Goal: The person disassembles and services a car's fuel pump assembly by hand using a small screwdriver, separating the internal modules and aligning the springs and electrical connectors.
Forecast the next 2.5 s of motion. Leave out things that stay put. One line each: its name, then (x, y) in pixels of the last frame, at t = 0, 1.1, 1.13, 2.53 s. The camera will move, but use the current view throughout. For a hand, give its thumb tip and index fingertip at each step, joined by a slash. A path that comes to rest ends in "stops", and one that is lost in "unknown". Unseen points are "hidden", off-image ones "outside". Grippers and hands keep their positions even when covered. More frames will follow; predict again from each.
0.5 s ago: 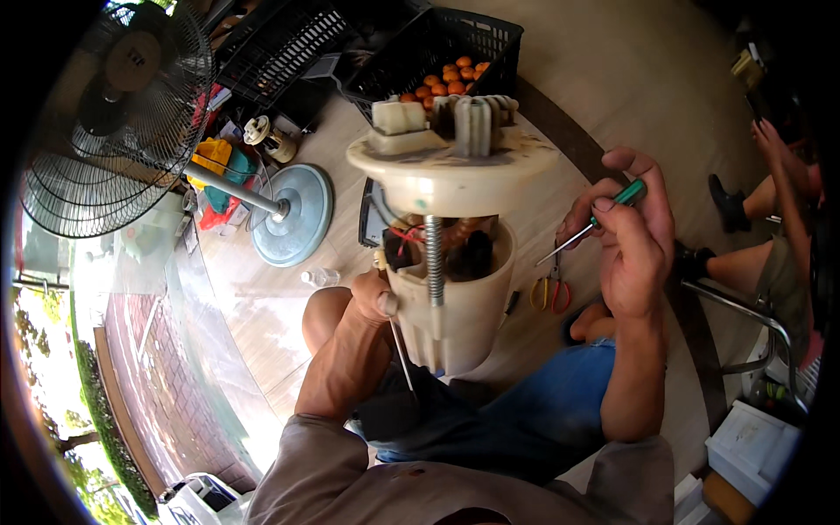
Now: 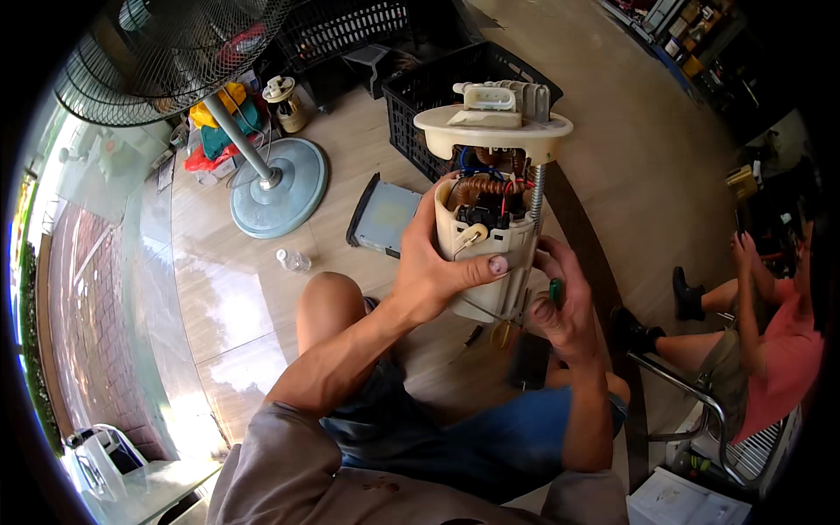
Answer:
white plastic fuel pump assembly: (491, 203) (538, 186) (545, 186) (471, 226)
small green-handled screwdriver: (554, 291) hidden hidden (564, 359)
left hand: (508, 266)/(463, 178) (521, 269)/(469, 162) (520, 272)/(473, 160) (454, 335)/(466, 236)
right hand: (545, 312)/(539, 235) (566, 316)/(536, 250) (571, 317)/(539, 251) (553, 375)/(546, 351)

